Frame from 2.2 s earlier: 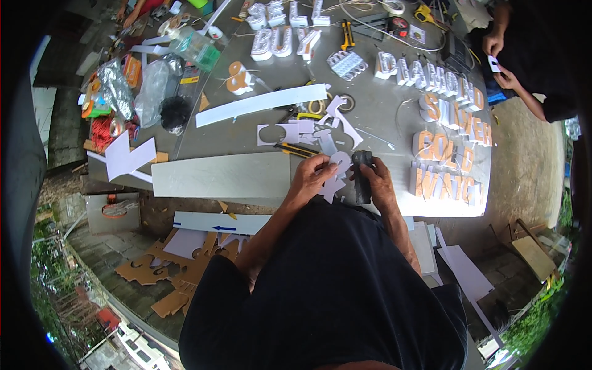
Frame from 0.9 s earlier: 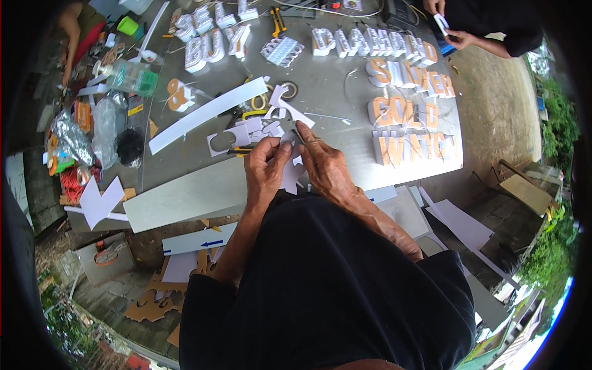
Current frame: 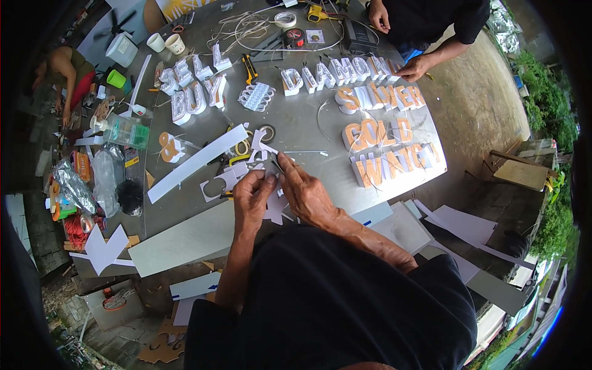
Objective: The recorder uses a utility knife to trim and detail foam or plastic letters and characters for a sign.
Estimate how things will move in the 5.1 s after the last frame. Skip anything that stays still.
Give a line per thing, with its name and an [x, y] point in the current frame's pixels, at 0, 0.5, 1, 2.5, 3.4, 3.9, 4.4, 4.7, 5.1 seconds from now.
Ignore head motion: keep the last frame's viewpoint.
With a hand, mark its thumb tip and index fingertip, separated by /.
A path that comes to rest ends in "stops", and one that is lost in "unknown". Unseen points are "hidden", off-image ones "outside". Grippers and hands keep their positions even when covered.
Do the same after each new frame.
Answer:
white foam ampersand cutout: [275, 198] [273, 196] [282, 198] [276, 203] [267, 207] [268, 194] [271, 195] [262, 173] [255, 165]
dark folded sandpaper: [279, 171] [283, 180] [281, 174] [281, 189] [262, 173] [299, 183] [292, 178] [294, 171] [292, 173]
left hand: [272, 176]/[273, 176] [272, 180]/[272, 179] [282, 180]/[281, 178] [272, 188]/[271, 189] [268, 186]/[267, 185] [269, 182]/[267, 178] [273, 185]/[270, 176] [263, 177]/[259, 169] [255, 163]/[249, 158]
right hand: [283, 179]/[284, 153] [286, 183]/[278, 159] [285, 173]/[275, 152] [276, 179]/[271, 161] [276, 191]/[267, 167] [300, 172]/[291, 159] [281, 183]/[281, 166] [281, 170]/[284, 157] [292, 166]/[290, 150]

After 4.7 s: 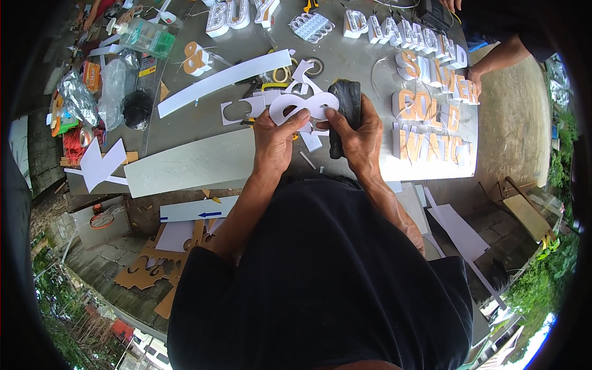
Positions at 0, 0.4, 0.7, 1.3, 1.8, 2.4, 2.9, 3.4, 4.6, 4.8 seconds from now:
white foam ampersand cutout: [305, 106] [301, 94] [315, 100] [308, 96] [305, 101] [286, 100] [302, 115] [298, 118] [296, 133] [299, 136]
dark folded sandpaper: [343, 116] [341, 117] [346, 97] [339, 114] [332, 115] [345, 127] [321, 119] [319, 122] [318, 145] [323, 148]
left hand: [305, 111]/[302, 101] [303, 93]/[296, 85] [319, 97]/[312, 89] [314, 92]/[307, 84] [310, 102]/[304, 95] [285, 97]/[280, 90] [311, 121]/[307, 113] [304, 123]/[300, 112] [303, 136]/[301, 126] [304, 138]/[301, 129]
right hand: [330, 110]/[336, 97] [346, 109]/[346, 91] [349, 93]/[354, 70] [345, 108]/[348, 81] [337, 107]/[339, 77] [348, 124]/[344, 97] [328, 129]/[322, 100] [330, 138]/[320, 113] [336, 157]/[315, 133] [343, 160]/[321, 138]

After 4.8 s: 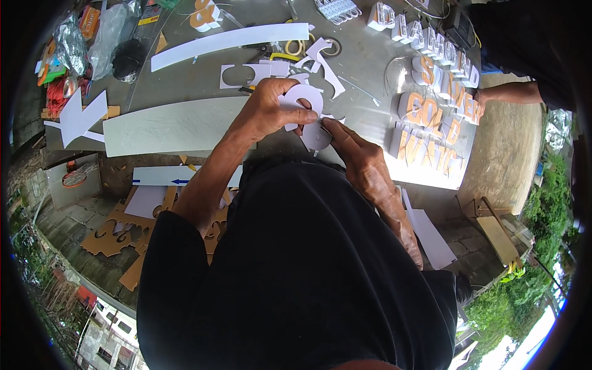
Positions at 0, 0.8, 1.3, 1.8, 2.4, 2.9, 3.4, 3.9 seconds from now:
white foam ampersand cutout: [308, 115] [304, 104] [309, 112] [296, 93] [306, 100] [304, 94] [318, 94] [315, 89]
dark folded sandpaper: [329, 132] [337, 133] [337, 145] [356, 138] [331, 122] [327, 113] [335, 96] [340, 110]
left hand: [314, 118]/[311, 107] [309, 103]/[306, 94] [316, 110]/[312, 101] [296, 93]/[295, 81] [312, 91]/[310, 81] [308, 88]/[306, 77] [323, 93]/[319, 84] [319, 89]/[316, 78]
right hand: [347, 149]/[331, 121] [345, 139]/[341, 111] [340, 148]/[334, 121] [360, 135]/[357, 108] [340, 135]/[334, 101] [337, 132]/[331, 102] [339, 113]/[338, 82] [341, 121]/[344, 88]

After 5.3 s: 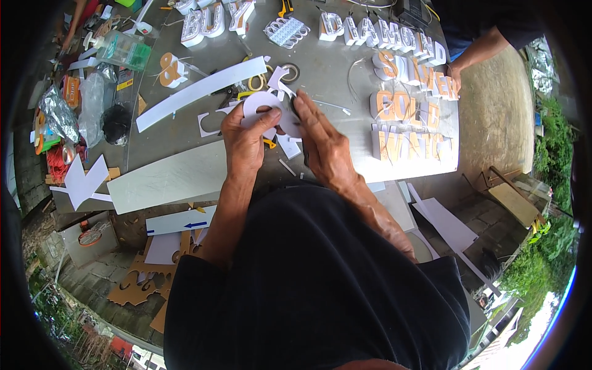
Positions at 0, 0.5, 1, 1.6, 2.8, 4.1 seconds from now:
white foam ampersand cutout: [274, 115] [273, 119] [261, 111] [282, 140] [284, 137] [297, 130]
dark folded sandpaper: [298, 116] [310, 143] [316, 133] [305, 128] [317, 133] [306, 124]
left hand: [277, 115]/[272, 105] [271, 114]/[266, 107] [253, 109]/[248, 104] [289, 129]/[291, 121] [279, 120]/[285, 113] [293, 119]/[286, 115]
right hand: [309, 130]/[303, 101] [316, 129]/[308, 99] [324, 127]/[319, 99] [303, 124]/[296, 97] [320, 124]/[313, 117] [309, 127]/[310, 102]

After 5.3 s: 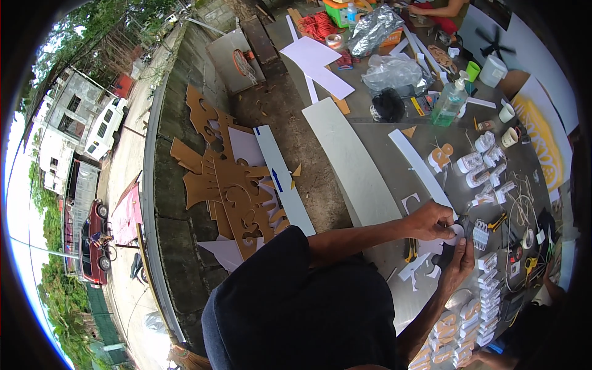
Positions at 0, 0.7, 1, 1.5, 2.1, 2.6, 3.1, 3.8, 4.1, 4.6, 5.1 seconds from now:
white foam ampersand cutout: [444, 239] [430, 205] [424, 217] [426, 262] [423, 272] [422, 287] stops
dark folded sandpaper: [449, 253] [449, 226] [448, 246] [451, 275] [437, 283] [438, 299] [439, 299] [437, 298] [435, 302] [433, 304] [436, 298]
left hand: [450, 236]/[445, 228] [439, 197]/[437, 198] [437, 206]/[444, 203] [440, 251]/[444, 247] [437, 264]/[441, 264] [437, 279]/[440, 275] [440, 282]/[442, 278] [439, 279]/[441, 277] [440, 279]/[442, 279] [436, 276]/[437, 277] [436, 278]/[435, 278]
right hand: [463, 241]/[462, 232] [461, 223]/[462, 215] [453, 245]/[451, 237] [454, 277]/[463, 272] [438, 288]/[448, 272] [446, 294]/[440, 291] [446, 293]/[444, 291] [443, 295]/[434, 298] [449, 298]/[439, 293] [445, 299]/[429, 296] [437, 296]/[442, 288]

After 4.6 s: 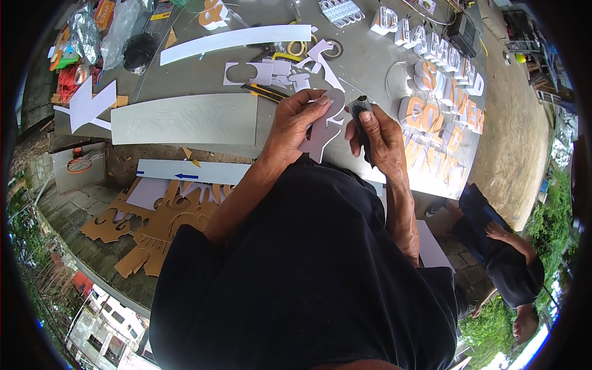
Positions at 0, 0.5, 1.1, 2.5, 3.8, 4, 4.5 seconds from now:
dark folded sandpaper: [362, 126] [356, 118] [352, 109] [355, 113] [348, 113] [361, 115] [350, 115]
right hand: [366, 110]/[349, 122] [351, 116]/[352, 100] [350, 114]/[356, 105] [354, 108]/[358, 113] [347, 111]/[354, 117] [361, 105]/[364, 112] [351, 108]/[356, 121]

